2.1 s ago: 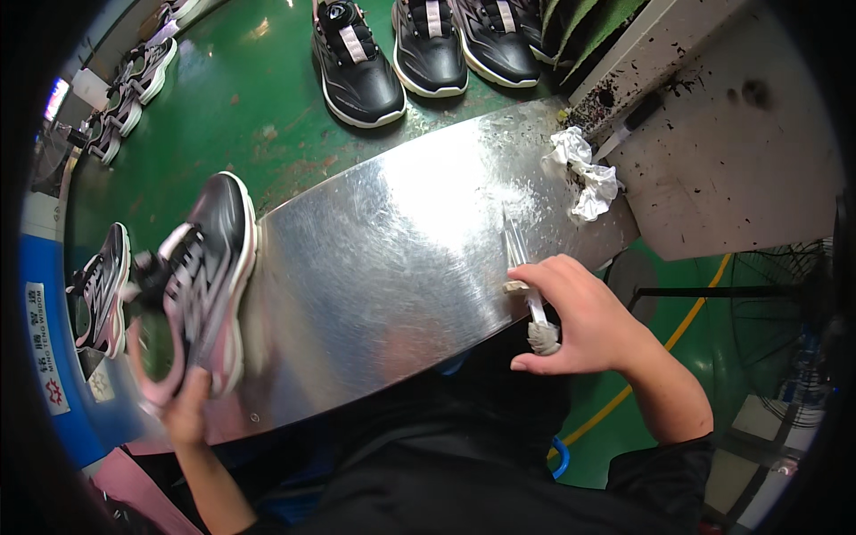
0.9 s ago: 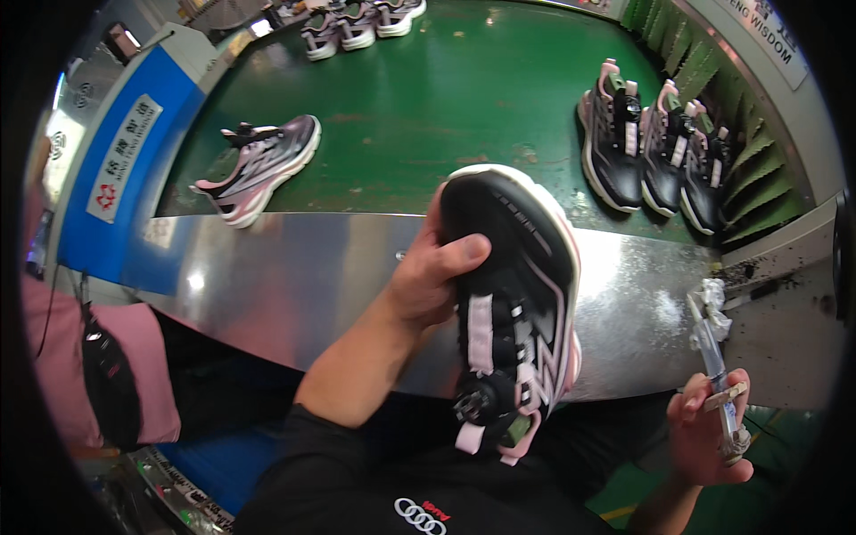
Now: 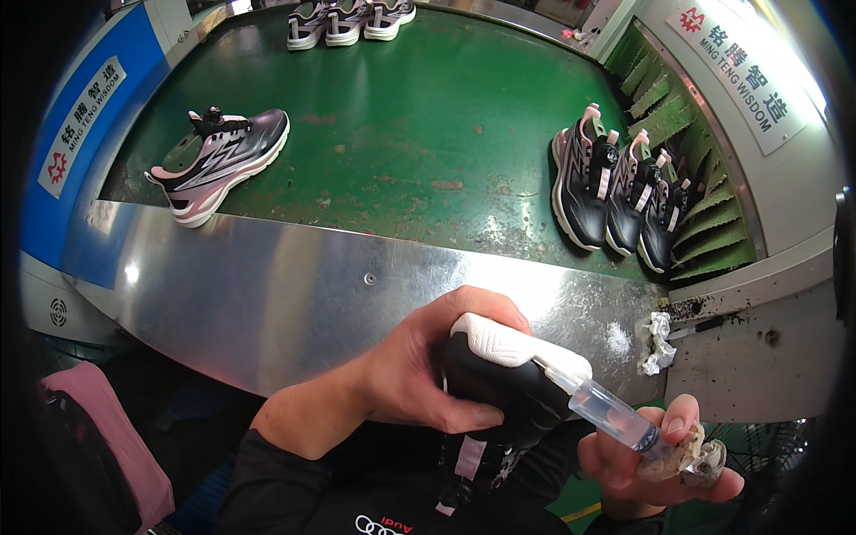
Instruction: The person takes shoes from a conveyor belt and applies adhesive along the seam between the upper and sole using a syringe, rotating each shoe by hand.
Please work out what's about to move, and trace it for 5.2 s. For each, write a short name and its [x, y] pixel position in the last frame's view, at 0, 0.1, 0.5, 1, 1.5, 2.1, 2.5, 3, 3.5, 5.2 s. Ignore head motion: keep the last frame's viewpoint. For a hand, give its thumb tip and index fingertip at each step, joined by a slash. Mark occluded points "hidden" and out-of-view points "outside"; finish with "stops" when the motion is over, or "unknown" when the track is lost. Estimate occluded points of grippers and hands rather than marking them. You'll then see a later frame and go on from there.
clear adhesive syringe: [629, 425] [628, 423] [626, 420] [618, 410] [596, 404] [569, 420] [566, 442] [560, 455] [553, 456] [521, 440]
black and pink sneaker: [511, 395] [511, 394] [505, 382] [497, 373] [488, 344] [474, 338] [466, 340] [453, 346] [436, 348] [359, 344]
left hand: [490, 421]/[518, 324] [490, 419]/[518, 323] [492, 412]/[509, 311] [473, 374]/[475, 272] [453, 317]/[480, 247] [412, 255]/[463, 238] [405, 235]/[453, 230] [416, 218]/[453, 225] [408, 216]/[439, 226] [284, 323]/[301, 297]
right hand: [735, 479]/[678, 425] [736, 474]/[681, 418] [731, 484]/[675, 423] [712, 466]/[659, 419] [680, 473]/[622, 408] [652, 485]/[590, 427] [641, 497]/[589, 451] [627, 509]/[583, 466] [615, 515]/[575, 468] [538, 526]/[534, 454]

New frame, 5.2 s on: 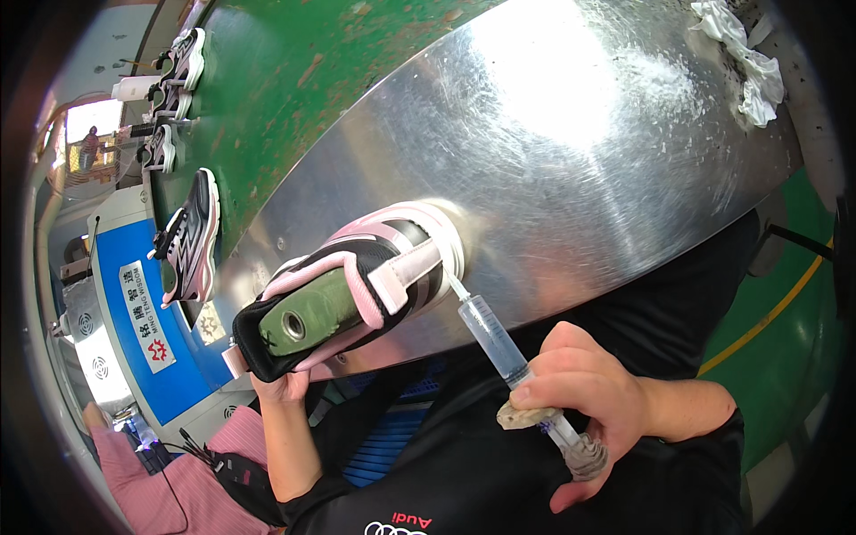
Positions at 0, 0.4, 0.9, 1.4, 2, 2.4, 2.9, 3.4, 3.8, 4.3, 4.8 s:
clear adhesive syringe: [511, 364] [507, 367] [510, 381] [500, 428] [596, 507] [662, 533] [678, 499] [653, 475] [652, 459] [689, 495] [677, 266]
black and pink sneaker: [350, 288] [354, 297] [385, 310] [398, 307] [424, 310] [454, 324] [482, 284] [454, 273] [439, 261] [446, 252] [372, 283]
left hand: [258, 329]/[268, 295] [282, 370]/[286, 332] [339, 424]/[347, 367] [403, 450]/[420, 374] [476, 441]/[515, 389] [534, 421]/[568, 373] [579, 394]/[593, 250] [575, 392]/[618, 339] [563, 377]/[642, 303] [581, 383]/[629, 316] [295, 387]/[294, 336]
right hand: [552, 510]/[517, 400] [545, 512]/[511, 406] [534, 524]/[508, 420] outside/[495, 467] unknown

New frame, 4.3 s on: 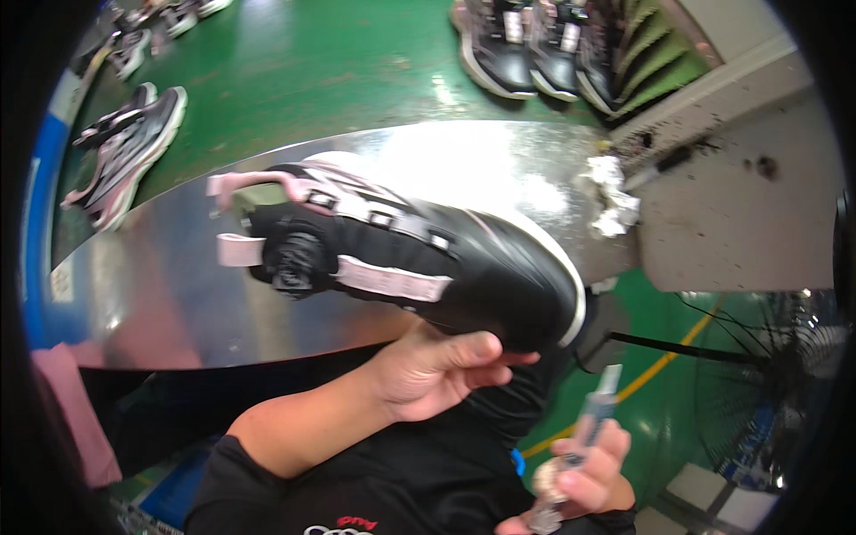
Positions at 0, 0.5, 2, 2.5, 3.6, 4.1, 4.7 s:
clear adhesive syringe: [582, 439] [537, 304] [467, 249] [464, 245] [453, 230] [504, 235] [548, 226]
black and pink sneaker: [401, 254] [291, 280] [254, 253] [270, 231] [263, 229] [265, 228] [369, 170]
left hand: [488, 348]/[512, 316] [191, 358]/[193, 308] [176, 208]/[197, 189] [169, 206]/[200, 176] [173, 204]/[192, 179] [160, 219]/[177, 192] [309, 270]/[343, 224]
right hand: [492, 517]/[565, 476] [495, 396]/[537, 309] [438, 396]/[476, 233] [425, 379]/[465, 224] [414, 366]/[452, 214] [452, 342]/[505, 216] [485, 301]/[551, 217]

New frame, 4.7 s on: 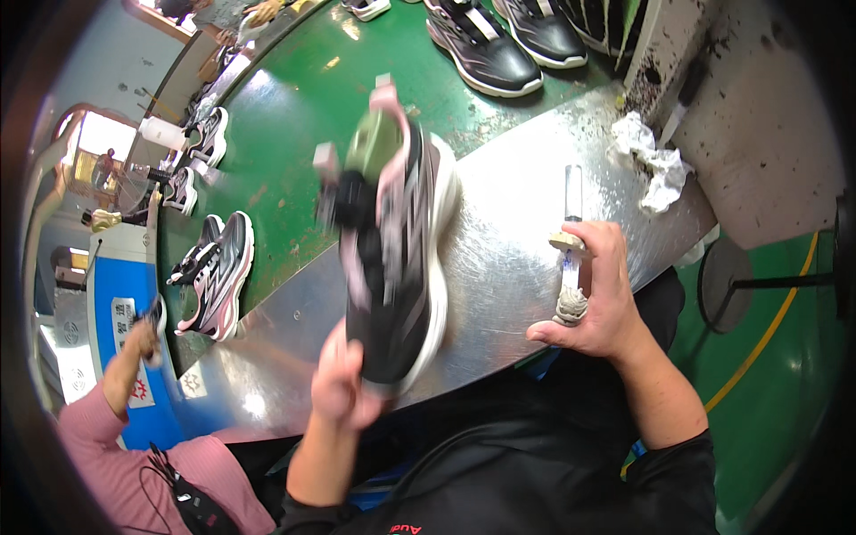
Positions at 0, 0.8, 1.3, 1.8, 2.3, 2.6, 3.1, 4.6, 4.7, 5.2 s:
clear adhesive syringe: [571, 238] [578, 225] [580, 231] [613, 239] [621, 288] [528, 332] [367, 416] [459, 359] [464, 354] [477, 376]
black and pink sneaker: [395, 247] [440, 71] stops
black and pink sneaker: [222, 278] [229, 275] [277, 284] [364, 291] [362, 292] [347, 332] [289, 375] [350, 328] [359, 324] [365, 324]
left hand: [361, 352]/[391, 299] [216, 328]/[204, 325] [266, 314]/[235, 284] [273, 279]/[271, 257] [276, 234]/[296, 205] [278, 323]/[291, 246] [311, 405]/[287, 301] [278, 324]/[304, 250] [271, 311]/[299, 248] [254, 296]/[289, 252]
right hand: [528, 333]/[572, 227] [544, 322]/[586, 221] [546, 316]/[583, 222] [602, 336]/[622, 224] [637, 401]/[634, 253] [659, 516]/[564, 319] unknown

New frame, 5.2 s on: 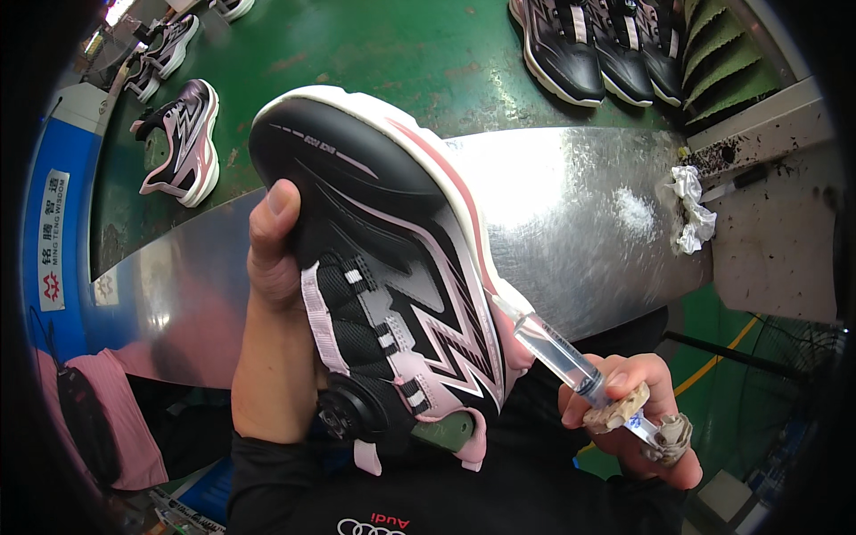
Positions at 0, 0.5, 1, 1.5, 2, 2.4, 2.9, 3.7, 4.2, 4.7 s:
clear adhesive syringe: [575, 370] [568, 402] [574, 408] [572, 402] [560, 385] [544, 381] [538, 399] [527, 430] [589, 486] [648, 480]
black and pink sneaker: [395, 274] [387, 274] [383, 278] [365, 291] [332, 304] [354, 310] [345, 331] [395, 333] [430, 336] [482, 322]
left hand: [256, 190]/[337, 141] [270, 158]/[339, 133] [287, 144]/[344, 129] [278, 161]/[324, 144] [228, 232]/[269, 215] [251, 325]/[289, 285] [240, 398]/[256, 357] [370, 463]/[384, 387] [455, 460]/[497, 397] [543, 413]/[571, 374]
right hand: [702, 483]/[608, 380] [672, 497]/[606, 420] [665, 489]/[606, 425] [658, 483]/[603, 418] [632, 484]/[582, 403] [595, 491]/[561, 399] unknown

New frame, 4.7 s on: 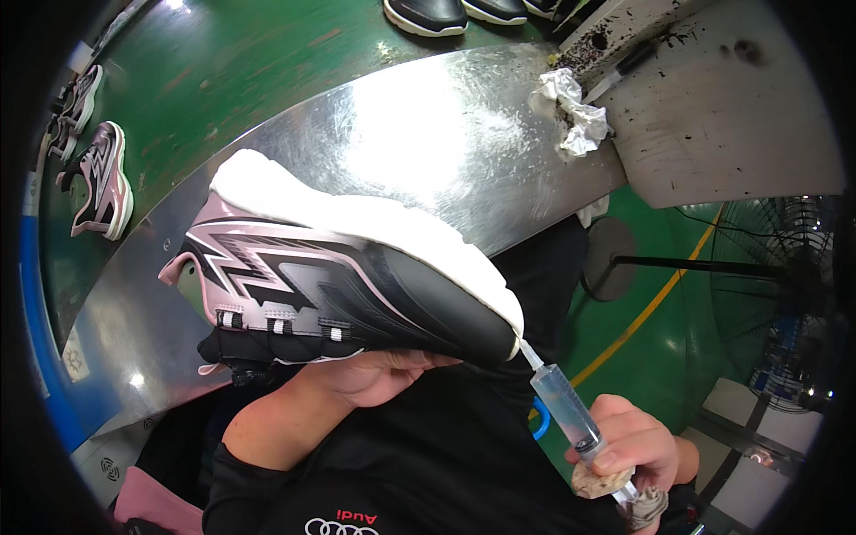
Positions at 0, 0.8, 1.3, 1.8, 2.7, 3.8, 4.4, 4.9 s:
clear adhesive syringe: [575, 423] [535, 401] [527, 388] [532, 238] [492, 159] [492, 167] [524, 205] [483, 197]
black and pink sneaker: [341, 274] [359, 225] [352, 215] [281, 292] outside stops
black and pink sneaker: [99, 181] [99, 181] [99, 181] [99, 181] [99, 181] [207, 212] [256, 209] [171, 256]
left hand: [417, 358]/[439, 308] [437, 299]/[473, 264] [431, 286]/[483, 248] [285, 434]/[320, 358] [119, 194]/[148, 188] [219, 342]/[271, 357] [181, 127]/[188, 157] [111, 222]/[147, 128]
right hand: outside/[602, 464] [475, 497]/[508, 448] [480, 467]/[500, 429] [467, 314]/[516, 221] [449, 242]/[496, 153] [451, 245]/[495, 161] [528, 285]/[536, 174] [659, 429]/[513, 163]

